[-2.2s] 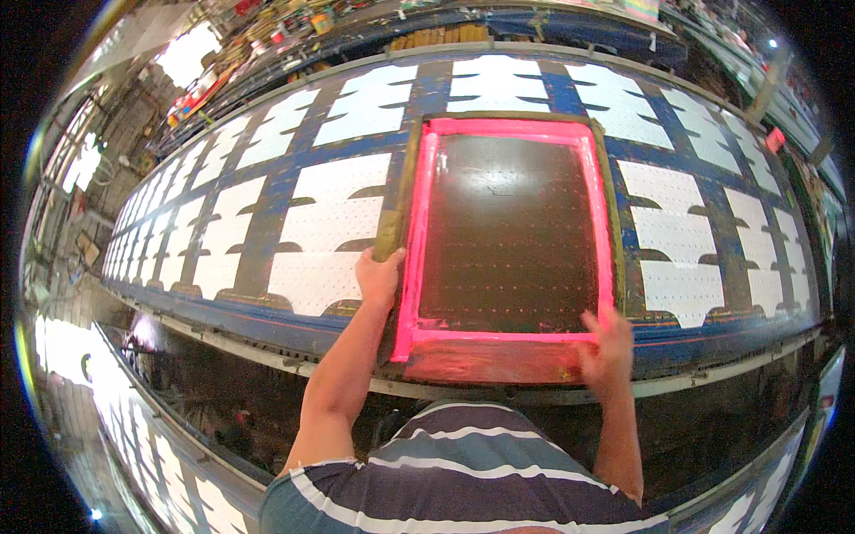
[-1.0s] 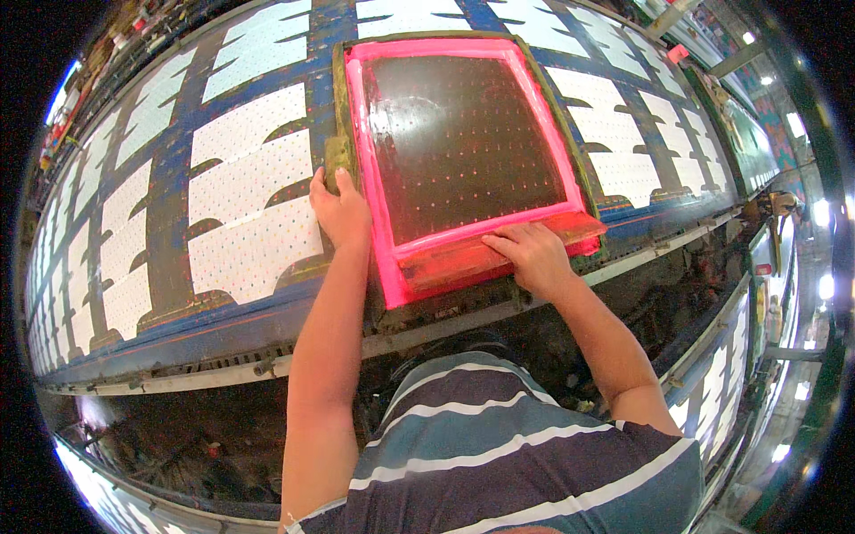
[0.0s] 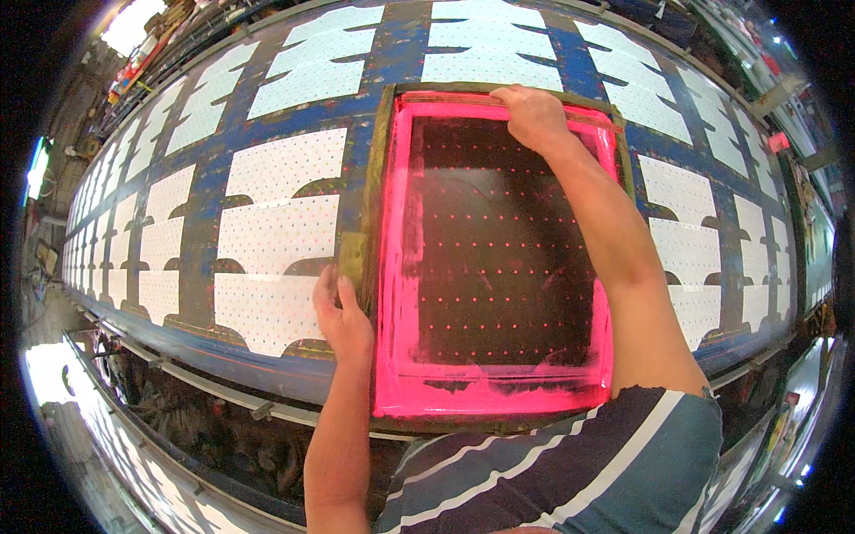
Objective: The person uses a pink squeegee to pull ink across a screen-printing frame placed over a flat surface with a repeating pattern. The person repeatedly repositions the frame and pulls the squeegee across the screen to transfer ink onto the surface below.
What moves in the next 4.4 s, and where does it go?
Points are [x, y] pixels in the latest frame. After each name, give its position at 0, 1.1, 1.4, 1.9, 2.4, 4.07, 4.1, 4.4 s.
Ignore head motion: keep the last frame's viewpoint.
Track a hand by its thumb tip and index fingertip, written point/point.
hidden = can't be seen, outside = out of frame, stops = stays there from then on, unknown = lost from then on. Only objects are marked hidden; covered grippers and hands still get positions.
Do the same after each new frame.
screen-printing frame with pink ink border: [500, 247] [506, 262] [510, 265] [509, 252] [516, 264] [688, 272] [688, 273] [672, 262]
pink-stained wooden squeegee: [505, 103] [519, 324] [513, 381] [506, 408] [683, 382] stops
left hand: [342, 278]/[328, 266] [357, 251]/[346, 244] [381, 254]/[357, 240] [363, 261]/[347, 252] [352, 267]/[340, 257] [607, 284]/[593, 270] [608, 285]/[594, 271] [604, 277]/[592, 265]
right hand: [516, 111]/[496, 96] [517, 335]/[501, 318] [502, 394]/[497, 378] [526, 411]/[533, 384] [607, 342]/[623, 311] [719, 329]/[723, 315] [720, 328]/[724, 314] [715, 346]/[725, 330]

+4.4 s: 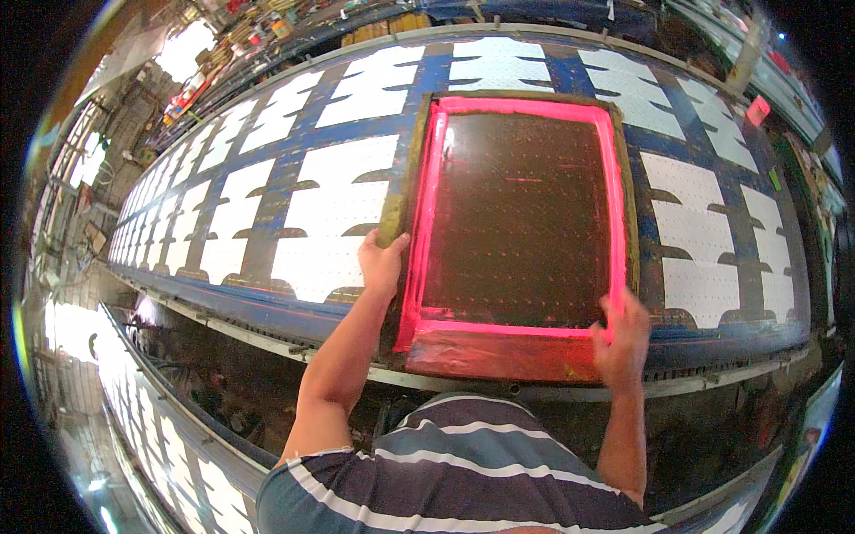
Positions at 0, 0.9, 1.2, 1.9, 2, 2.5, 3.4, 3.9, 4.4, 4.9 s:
pink-stained wooden squeegee: [512, 358] [518, 354] [521, 317] [523, 130] [523, 122] [529, 130] [527, 337] [513, 354] [525, 357] [525, 357]
left hand: [405, 238]/[395, 230] [407, 226]/[400, 215] [405, 228]/[398, 217] [388, 238]/[386, 228] [387, 239]/[385, 230] [386, 237]/[385, 229] [410, 221]/[393, 215] [404, 229]/[393, 224] [397, 234]/[390, 230] [397, 239]/[392, 233]
right hand: [594, 331]/[602, 306] [537, 365]/[519, 344] [531, 326]/[513, 302] [530, 136]/[518, 129] [530, 126]/[518, 120] [530, 130]/[521, 127] [521, 347]/[519, 331] [535, 366]/[544, 345] [614, 314]/[627, 286] [628, 310]/[629, 283]

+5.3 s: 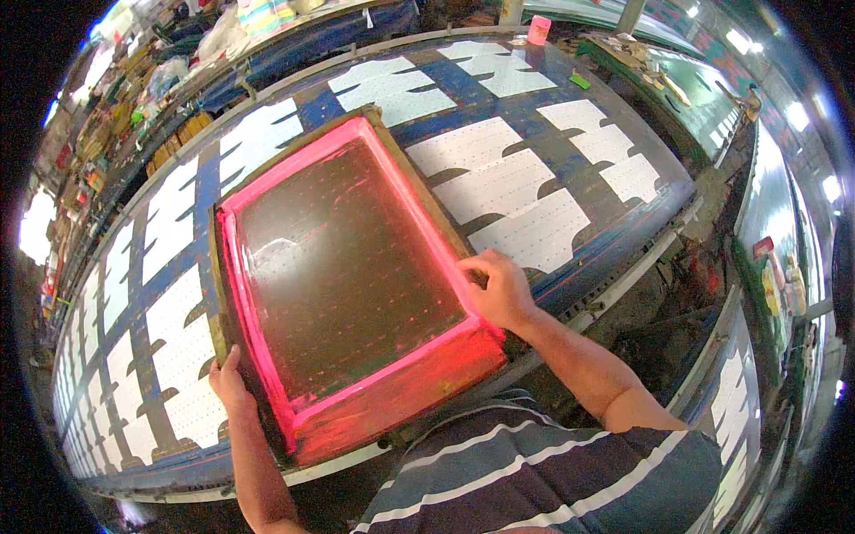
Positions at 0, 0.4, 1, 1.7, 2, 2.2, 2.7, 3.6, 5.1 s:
screen-printing frame with pink ink border: [350, 276] [439, 233] [503, 203] [501, 209] [504, 204] [510, 210] [513, 212] [497, 201] [507, 208]
pink-stained wooden squeegee: [403, 396] [403, 396] [403, 396] [403, 396] [562, 283] [560, 273] [569, 287] [448, 123] [573, 280]
left hand: [236, 347]/[231, 343] [312, 300]/[303, 297] [417, 258]/[401, 257] [422, 257]/[406, 260] [425, 251]/[406, 256] [418, 243]/[396, 246] [417, 241]/[397, 243] [414, 260]/[401, 261] [420, 243]/[388, 250]
right hand: [469, 279]/[462, 265] [547, 238]/[538, 224] [600, 219]/[594, 205] [601, 286]/[588, 268] [593, 278]/[576, 271] [578, 272]/[559, 268] [579, 285]/[559, 278] [453, 125]/[436, 120] [568, 295]/[557, 279]

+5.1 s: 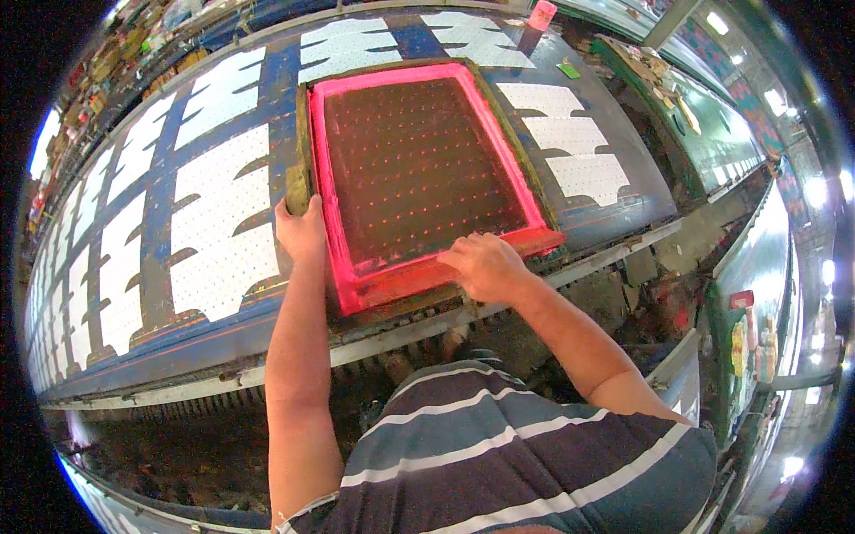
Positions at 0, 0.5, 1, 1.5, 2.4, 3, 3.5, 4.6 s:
screen-printing frame with pink ink border: [418, 176] [420, 176] [423, 171] [432, 171] [552, 145] [577, 149] stops
pink-stained wooden squeegee: [461, 266] [473, 271] [475, 270] [475, 270] [475, 270] [475, 270] [610, 233] [601, 203]
left hand: [314, 196]/[288, 199] [304, 205]/[291, 204] [297, 211]/[289, 211] [295, 214]/[288, 213] [457, 162]/[444, 159] [508, 161]/[494, 158] [509, 164]/[489, 164] [502, 155]/[483, 147]
right hand: [452, 282]/[445, 261] [499, 268]/[495, 248] [529, 222]/[529, 193] [539, 210]/[535, 190] [620, 190]/[616, 178] [635, 194]/[633, 182] [633, 234]/[623, 221] [609, 199]/[594, 190]

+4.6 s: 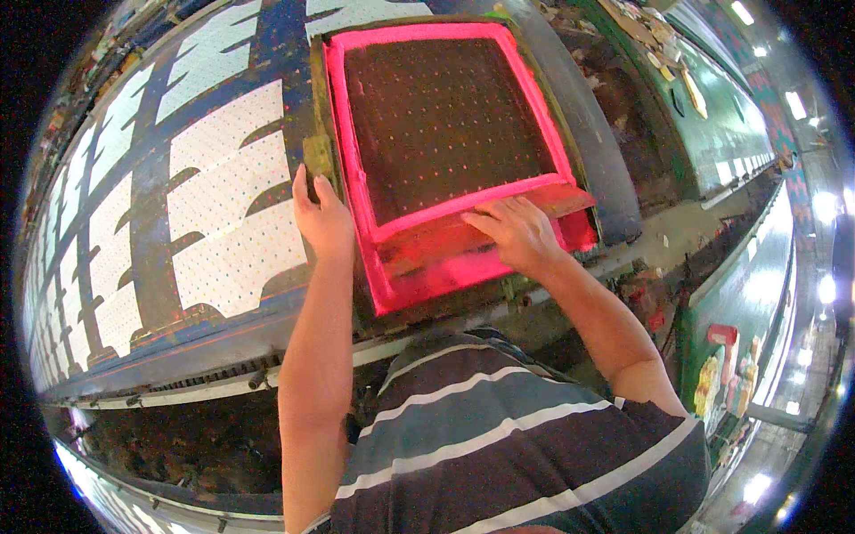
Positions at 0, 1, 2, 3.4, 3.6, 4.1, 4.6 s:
screen-printing frame with pink ink border: [450, 147] [440, 142] [454, 147] [357, 157] [258, 234] [207, 486] outside
pink-stained wooden squeegee: [488, 228] [425, 30] [496, 231] [516, 449] stops
left hand: [319, 177]/[302, 166] [311, 200]/[294, 187] [318, 170]/[304, 170] [254, 245]/[232, 253] [197, 360]/[183, 367] outside outside
right hand: [496, 227]/[469, 213] [421, 33]/[407, 28] [506, 238]/[487, 229] [539, 152]/[533, 126] [469, 135]/[454, 106] [187, 276]/[159, 272] [202, 495]/[197, 504]

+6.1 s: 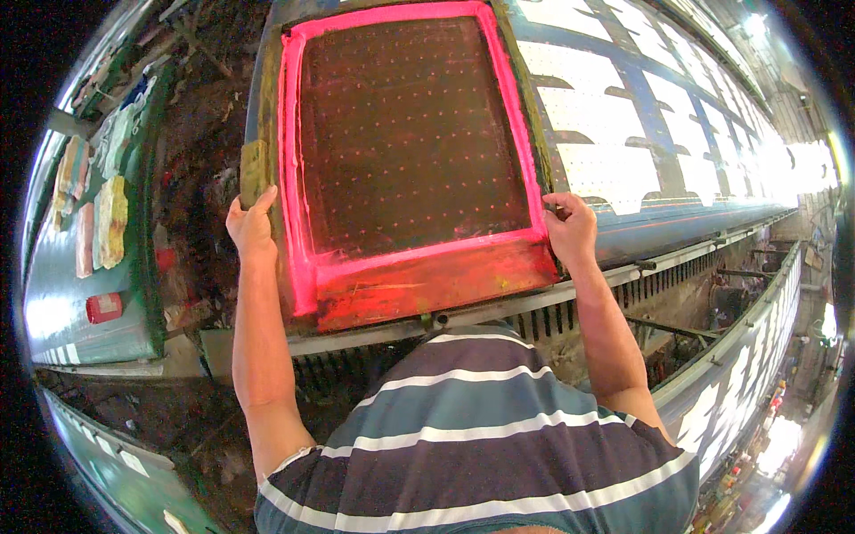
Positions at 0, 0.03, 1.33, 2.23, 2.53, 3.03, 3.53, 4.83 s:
pink-stained wooden squeegee: [438, 287] [438, 287] [434, 270] [453, 268] [436, 194] [404, 57] [399, 33] [439, 262]
left hand: [273, 187]/[260, 180] [274, 186]/[261, 179] [260, 171]/[260, 179] [281, 164]/[269, 166] [274, 170]/[263, 171] [264, 187]/[255, 187] [253, 192]/[268, 204] [290, 164]/[275, 167]
right hand: [544, 211]/[546, 200] [545, 210]/[547, 200] [475, 286]/[450, 270] [458, 276]/[431, 252] [438, 194]/[411, 177] [402, 56]/[392, 50] [398, 27]/[386, 23] [422, 307]/[424, 264]

